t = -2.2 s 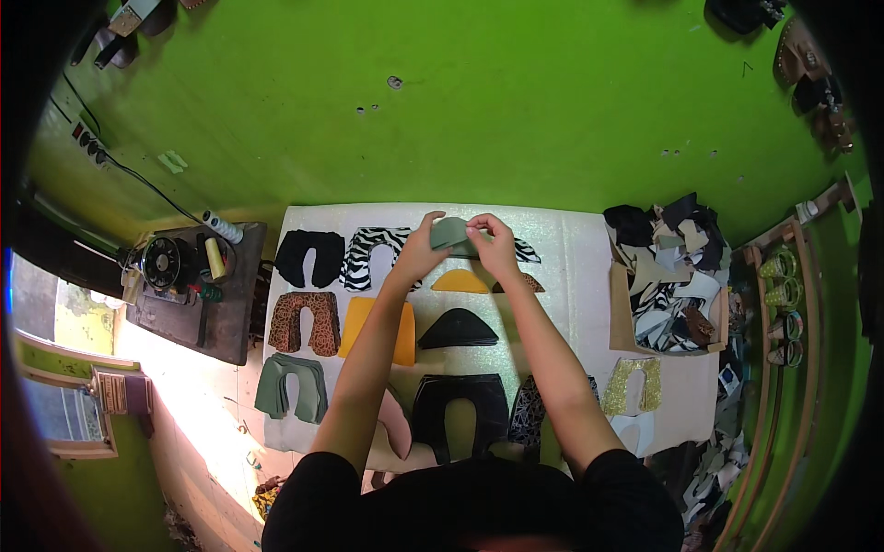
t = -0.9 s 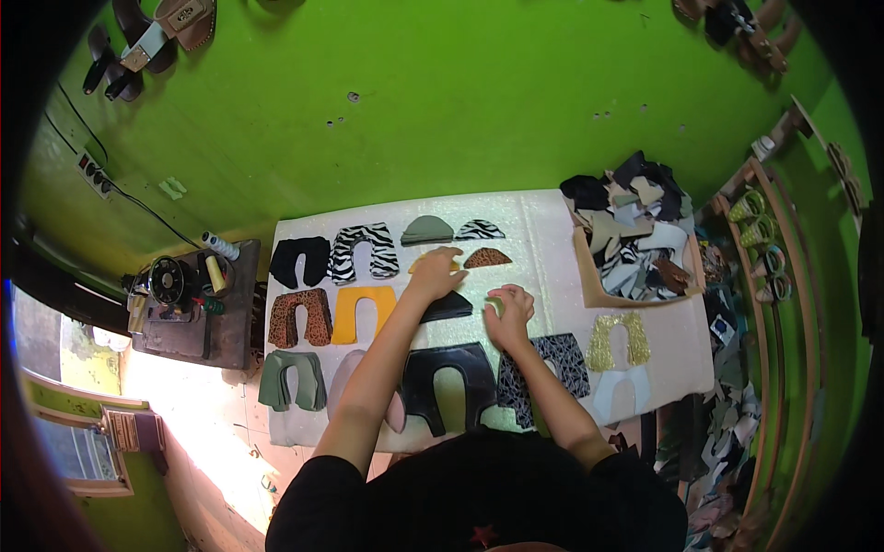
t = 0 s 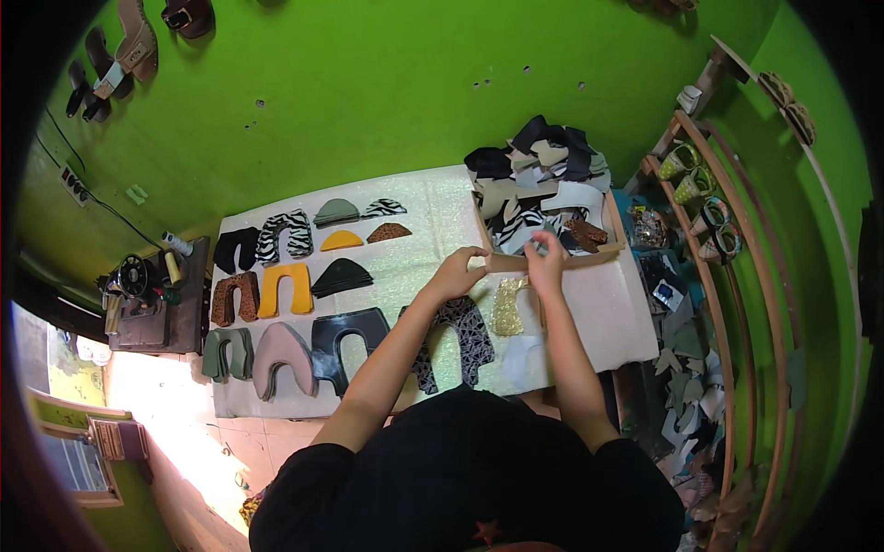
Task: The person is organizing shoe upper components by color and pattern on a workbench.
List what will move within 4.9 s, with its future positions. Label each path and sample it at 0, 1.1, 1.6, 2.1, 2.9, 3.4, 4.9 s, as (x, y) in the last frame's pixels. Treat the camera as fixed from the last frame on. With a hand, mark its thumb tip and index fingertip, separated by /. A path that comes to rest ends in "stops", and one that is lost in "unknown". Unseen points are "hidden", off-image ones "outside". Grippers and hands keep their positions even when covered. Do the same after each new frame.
zebra half-moon piece: hidden (503, 232) (497, 232) (473, 267) (423, 278) (410, 250) (383, 207)
left hand: (487, 270)/(485, 254) (516, 285)/(514, 252) (495, 241)/(497, 241) (470, 260)/(471, 256) (427, 291)/(422, 270) (390, 259)/(388, 251) (419, 240)/(415, 227)
right hand: (527, 246)/(533, 237) (539, 229)/(540, 225) (510, 244)/(505, 246) (486, 266)/(487, 244) (437, 270)/(442, 261) (435, 253)/(436, 247) (438, 225)/(439, 219)

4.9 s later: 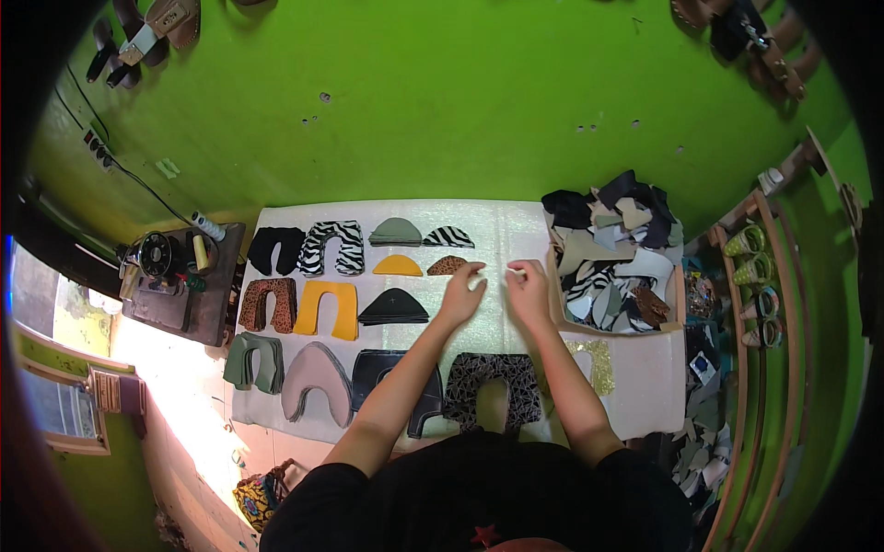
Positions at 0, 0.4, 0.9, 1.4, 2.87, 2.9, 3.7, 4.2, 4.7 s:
zebra half-moon piece: hidden hidden (591, 296) (591, 296) (591, 296) (591, 296) (588, 304) (605, 297) (638, 333)
left hand: (485, 283)/(482, 267) (563, 344)/(575, 311) (560, 349)/(565, 307) (558, 348)/(562, 309) (562, 354)/(564, 313) (562, 354)/(564, 313) (560, 353)/(562, 310) (565, 347)/(565, 308) (556, 301)/(549, 281)
right hand: (510, 274)/(512, 267) (583, 312)/(586, 305) (582, 294)/(591, 284) (590, 281)/(593, 267) (573, 286)/(591, 271) (572, 285)/(591, 271) (568, 282)/(579, 273) (586, 270)/(586, 270) (602, 280)/(598, 281)

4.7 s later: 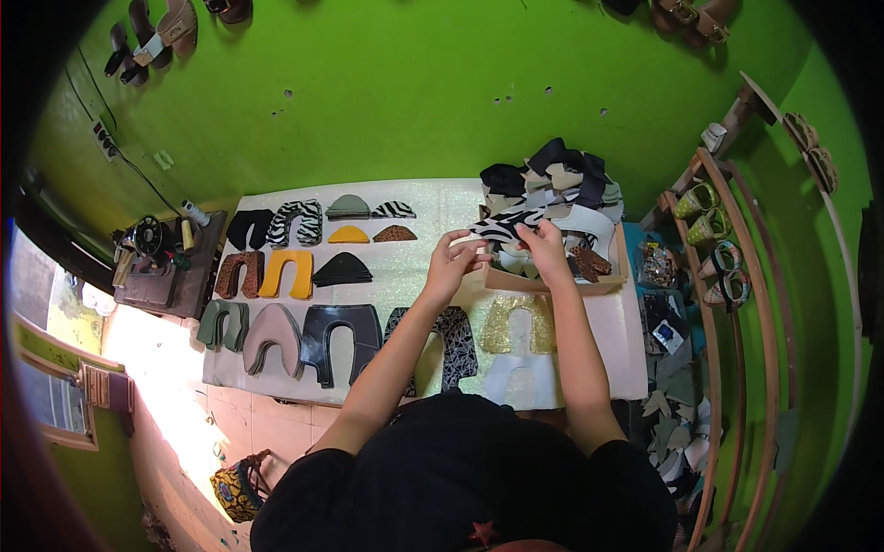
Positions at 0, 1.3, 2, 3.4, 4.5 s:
zebra half-moon piece: (506, 226) (408, 257) (387, 271) (389, 208) (388, 208)
left hand: (472, 245)/(469, 231) (405, 273)/(410, 263) (397, 280)/(400, 273) (380, 229)/(374, 229) (384, 227)/(379, 226)
right hand: (518, 225)/(516, 227) (438, 250)/(447, 236) (415, 259)/(413, 244) (413, 214)/(415, 210) (402, 223)/(399, 200)

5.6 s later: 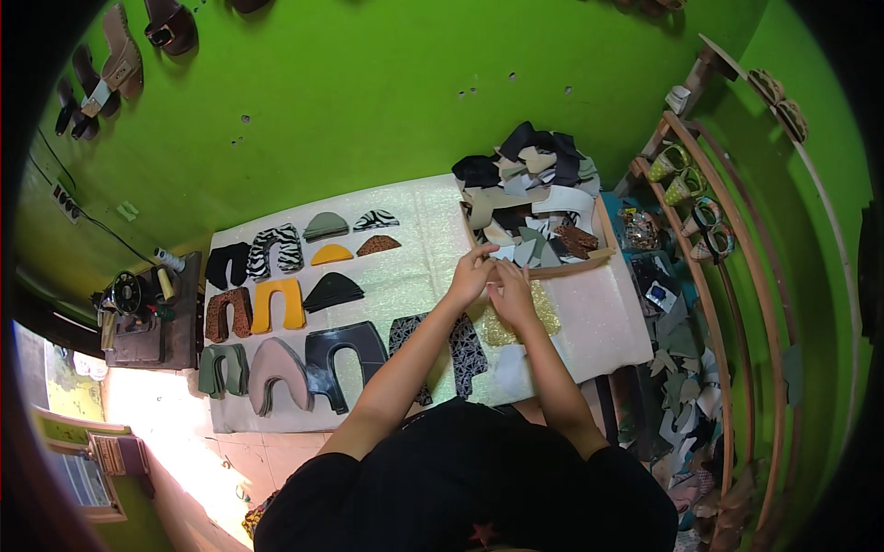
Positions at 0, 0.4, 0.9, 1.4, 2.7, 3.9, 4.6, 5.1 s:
zebra half-moon piece with gray backing: hidden hidden hidden (543, 246) (533, 248) (453, 283) (438, 277) (432, 274)
left hand: (491, 259)/(498, 248) (489, 222)/(489, 219) (493, 224)/(487, 210) (491, 215)/(492, 210) (506, 251)/(507, 246) (434, 288)/(452, 275) (419, 283)/(437, 271) (426, 292)/(434, 274)
right hand: (491, 287)/(495, 261) (489, 296)/(493, 260) (518, 264)/(517, 248) (541, 244)/(541, 233) (553, 241)/(555, 233) (480, 258)/(484, 255) (464, 254)/(470, 248) (456, 256)/(475, 252)

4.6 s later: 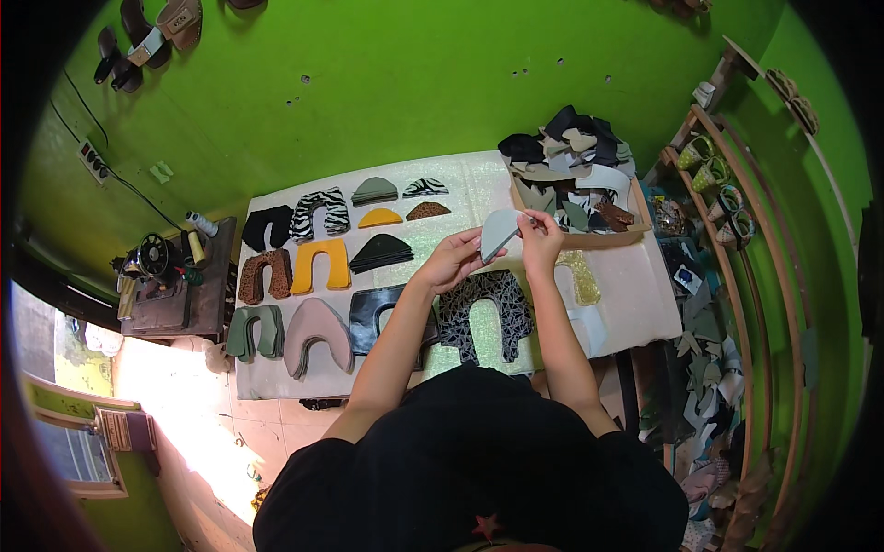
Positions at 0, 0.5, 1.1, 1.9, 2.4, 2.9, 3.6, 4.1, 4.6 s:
zebra half-moon piece with gray backing: (499, 232) (491, 231) (483, 222) (428, 186) stops
left hand: (479, 238)/(493, 230) (482, 249)/(489, 235) (466, 232)/(457, 216) (419, 206)/(414, 202) (410, 203)/(407, 194) (434, 218)/(421, 198) (472, 220)/(463, 198) (540, 264)/(545, 227) (540, 270)/(545, 227)
right hand: (520, 216)/(524, 211) (511, 218)/(527, 216) (493, 233)/(491, 226) (454, 200)/(454, 192) (443, 192)/(444, 187) (442, 193)/(448, 187) (507, 225)/(506, 218) (573, 212)/(579, 203) (533, 198)/(548, 199)

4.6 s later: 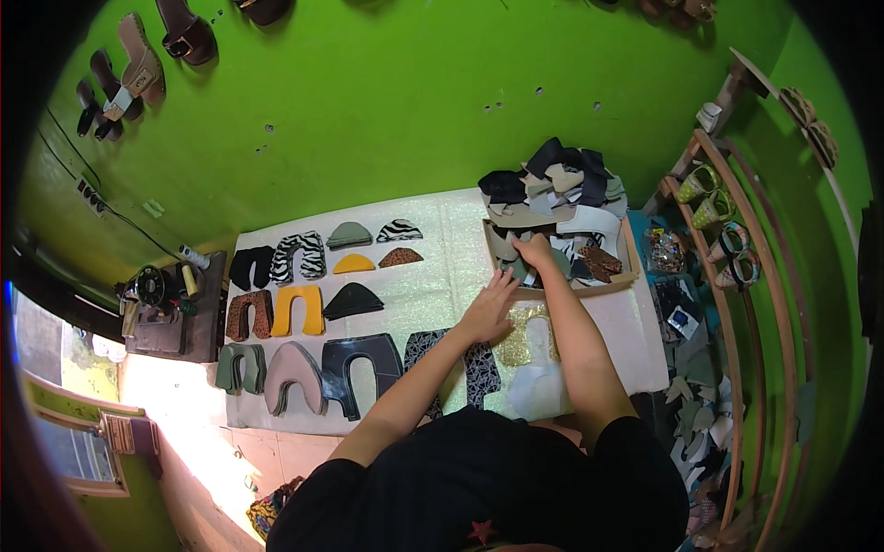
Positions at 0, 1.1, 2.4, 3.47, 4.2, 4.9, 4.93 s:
olive-khaki upper piece: (501, 246) (517, 244) (511, 249) (486, 272) (451, 289) (447, 301) (445, 302)
sage green curved upper piece: hidden (536, 194) (562, 198) (565, 202) (571, 212) stops
left hand: (511, 322)/(517, 279) (522, 257)/(509, 256) (508, 266)/(503, 259) (471, 248)/(481, 252) (442, 269)/(447, 259) (437, 310)/(433, 277) (437, 314)/(433, 280)
right hand: (512, 240)/(530, 239) (538, 206)/(538, 195) (583, 197)/(575, 198) (574, 208)/(584, 182) (477, 319)/(471, 313) (460, 314)/(458, 304) (459, 312)/(457, 304)

